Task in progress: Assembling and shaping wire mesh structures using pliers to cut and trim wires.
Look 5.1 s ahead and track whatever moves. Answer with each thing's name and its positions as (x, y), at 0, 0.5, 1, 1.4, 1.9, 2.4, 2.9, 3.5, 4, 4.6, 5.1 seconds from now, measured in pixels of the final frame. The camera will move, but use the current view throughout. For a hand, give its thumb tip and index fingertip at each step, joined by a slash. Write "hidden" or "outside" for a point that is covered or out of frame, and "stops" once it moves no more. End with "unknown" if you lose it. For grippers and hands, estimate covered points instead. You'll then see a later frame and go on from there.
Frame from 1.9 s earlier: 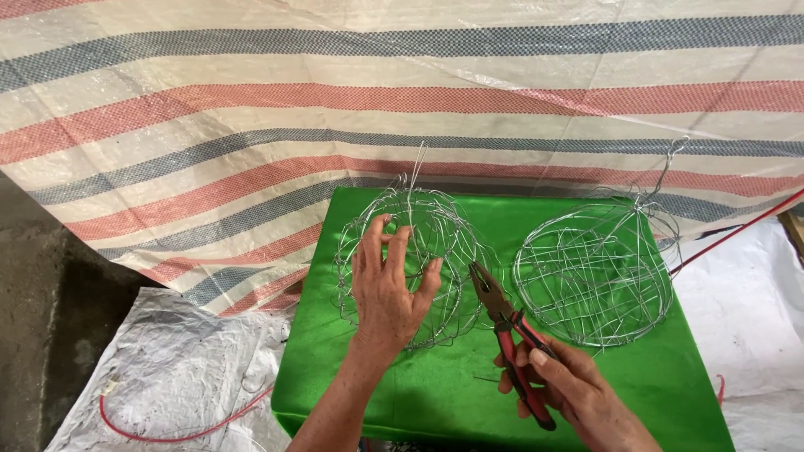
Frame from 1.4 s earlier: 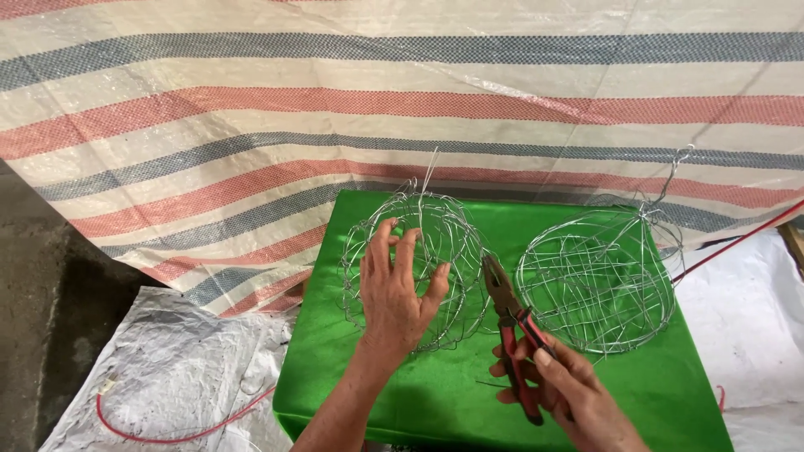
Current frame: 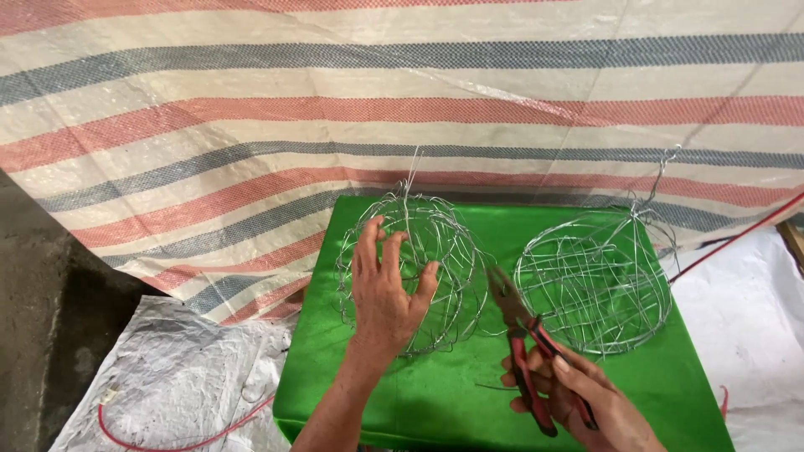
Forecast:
red and black pliers: (525, 331) (533, 334) (527, 338) (518, 326) (513, 315) (513, 315) (520, 318) (544, 337) (528, 318) (519, 312) (508, 307)
wire cage with loose top ends: (412, 274) (412, 273) (420, 242) (438, 266) (436, 265) (444, 262) (439, 261) (444, 264) (448, 266) (429, 262) (428, 265)
left hand: (431, 263)/(404, 237) (415, 248)/(393, 248) (383, 228)/(373, 217) (408, 245)/(397, 240) (417, 246)/(409, 229) (415, 246)/(405, 239) (412, 255)/(401, 247) (416, 244)/(401, 226) (436, 242)/(405, 204) (481, 237)/(477, 239) (459, 237)/(469, 247)
right hand: (554, 362)/(524, 348) (554, 368)/(530, 353) (546, 373)/(519, 345) (537, 364)/(511, 360) (530, 351)/(504, 346) (529, 350)/(508, 320) (530, 351)/(507, 332) (550, 366)/(530, 345) (547, 354)/(513, 335) (544, 341)/(513, 342) (528, 339)/(502, 337)

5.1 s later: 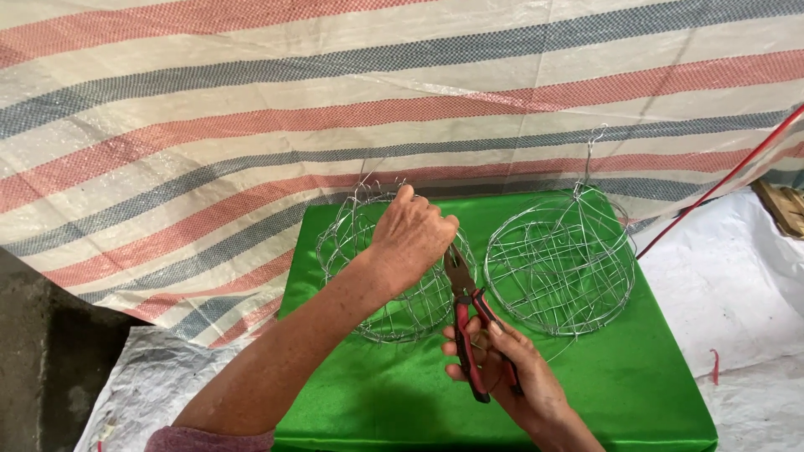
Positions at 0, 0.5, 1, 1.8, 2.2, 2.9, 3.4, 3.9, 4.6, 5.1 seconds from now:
red and black pliers: (469, 300) (463, 302) (467, 305) (478, 306) (491, 307) (490, 303) (464, 291) (439, 279) (424, 278) (424, 280)
wire cage with loose top ends: (391, 266) (390, 268) (389, 269) (389, 273) (397, 269) (374, 267) (366, 272) stops
left hand: (419, 235)/(428, 244) (425, 243)/(424, 249) (431, 246)/(422, 254) (417, 237)/(416, 231) (391, 251)/(368, 238) (349, 243)/(336, 242) (349, 239)/(346, 232) (357, 238)/(361, 246) (363, 247)/(364, 251) (360, 250)/(366, 252)
right hand: (490, 329)/(465, 330) (477, 331)/(460, 327) (474, 332)/(457, 320) (495, 336)/(470, 317) (509, 341)/(488, 333) (510, 341)/(487, 319) (481, 332)/(463, 311) (463, 307)/(439, 288) (439, 319)/(440, 310) (436, 324)/(441, 292)

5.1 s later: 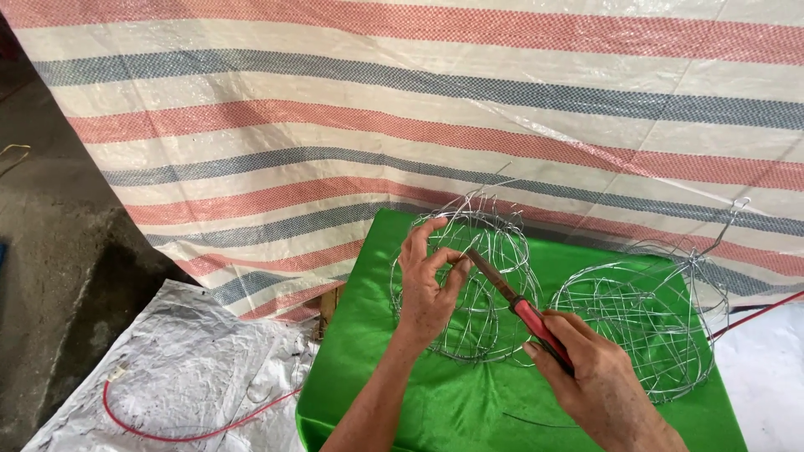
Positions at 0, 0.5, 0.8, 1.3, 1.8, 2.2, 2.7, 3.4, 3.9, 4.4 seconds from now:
red and black pliers: (521, 306) (524, 309) (523, 308) (521, 307) (522, 305) (555, 323) (547, 340) (531, 327) stops
left hand: (470, 261)/(468, 265) (471, 260)/(467, 267) (471, 259)/(467, 266) (471, 258)/(470, 266) (466, 255)/(469, 265) (463, 256)/(463, 256) (473, 298)/(460, 293) (469, 299)/(466, 308) (478, 298)/(470, 307) (478, 297)/(471, 305)
right hand: (528, 353)/(535, 323) (531, 356)/(538, 330) (529, 355)/(538, 330) (525, 350)/(538, 329) (531, 351)/(535, 324) (564, 374)/(559, 347) (565, 386)/(544, 376) (545, 372)/(536, 369) (548, 371)/(548, 368) (551, 365)/(545, 353)

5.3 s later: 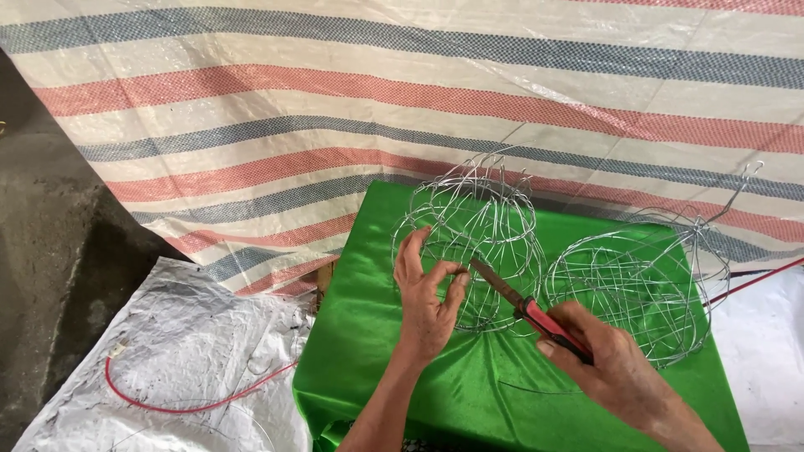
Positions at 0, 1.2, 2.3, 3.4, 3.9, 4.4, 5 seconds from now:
red and black pliers: (525, 308) (526, 307) (528, 311) (535, 320) (569, 301) (573, 291) (587, 291)
wire cage with loose top ends: (470, 250) (470, 249) (470, 250) (471, 250) (470, 250) (481, 251) (494, 250)
left hand: (467, 273)/(462, 274) (466, 273)/(463, 268) (469, 274)/(466, 269) (464, 271)/(470, 266) (480, 273)/(478, 273) (500, 276)/(491, 277) (520, 279)/(511, 284)
right hand: (542, 348)/(545, 329) (545, 350)/(534, 311) (550, 346)/(541, 298) (555, 359)/(534, 328) (592, 343)/(570, 309) (611, 329)/(588, 297) (617, 321)/(614, 314)

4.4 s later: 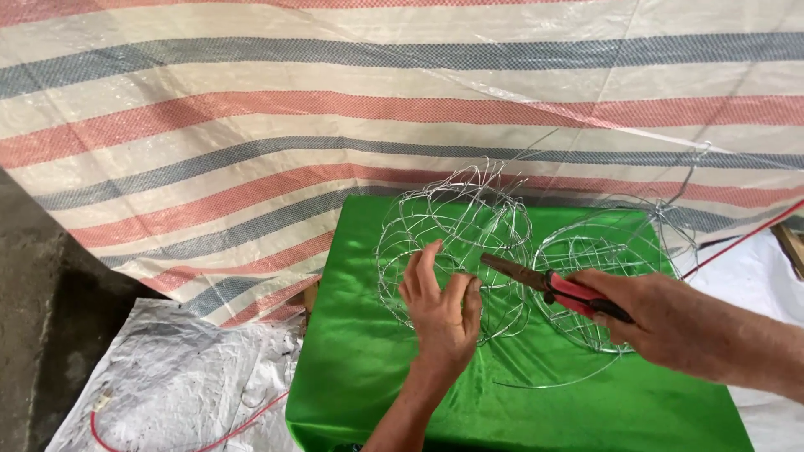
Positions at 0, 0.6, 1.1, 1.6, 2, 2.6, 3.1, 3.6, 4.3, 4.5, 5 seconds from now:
red and black pliers: (549, 285) (561, 284) (545, 283) (543, 283) (567, 295) (555, 335) (545, 341) (548, 330) (511, 323) (501, 320) (503, 316)
left hand: (475, 279)/(468, 282) (496, 280)/(488, 285) (484, 267)/(472, 278) (482, 267)/(471, 277) (457, 263)/(450, 263) (436, 293)/(417, 269) (463, 343)/(446, 308) (459, 307)/(466, 306) (436, 300)/(442, 308) stops
right hand: (588, 319)/(564, 289) (593, 310)/(590, 304) (598, 311)/(570, 283) (593, 323)/(562, 284) (598, 332)/(571, 304) (577, 379)/(554, 360) (565, 381)/(540, 353) (568, 369)/(545, 333) (534, 356)/(514, 332) (522, 354)/(503, 329) (524, 348)/(507, 314)

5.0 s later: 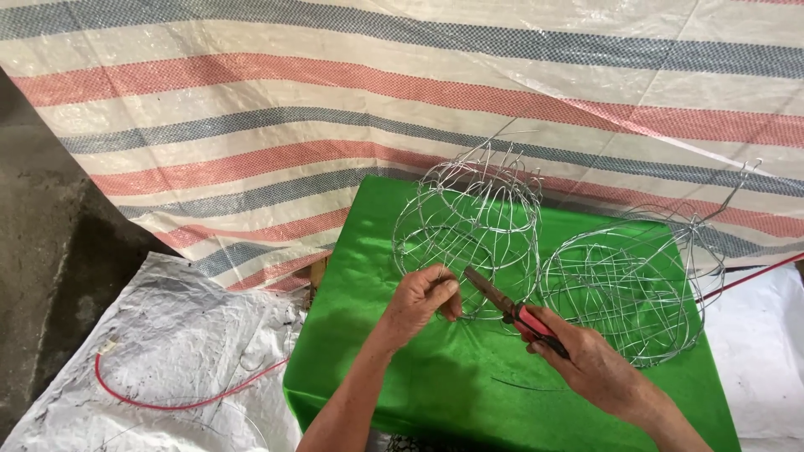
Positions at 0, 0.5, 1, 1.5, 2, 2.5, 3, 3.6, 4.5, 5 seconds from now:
red and black pliers: (515, 313) (511, 306) (513, 305) (511, 320) (506, 320) (500, 319) (506, 316) (502, 328) (566, 326) (559, 320)
wire cage with loose top ends: (467, 236) (468, 236) (468, 237) (466, 235) (465, 234) (465, 235) (469, 234) (471, 233) (465, 218) (447, 196)
left hand: (453, 285)/(458, 293) (453, 286)/(458, 294) (457, 285)/(459, 296) (449, 285)/(449, 274) (433, 301)/(436, 286) (442, 296)/(448, 305) (450, 294)/(454, 304) (446, 293)/(450, 296) (462, 283)/(470, 288) (411, 248)/(424, 252)
right hand: (532, 346)/(519, 311) (532, 339)/(522, 301) (546, 334)/(527, 295) (534, 353)/(519, 316) (526, 356)/(514, 316) (526, 353)/(514, 315) (534, 347)/(519, 307) (537, 361)/(522, 321) (579, 364)/(563, 339) (570, 356)/(555, 324)

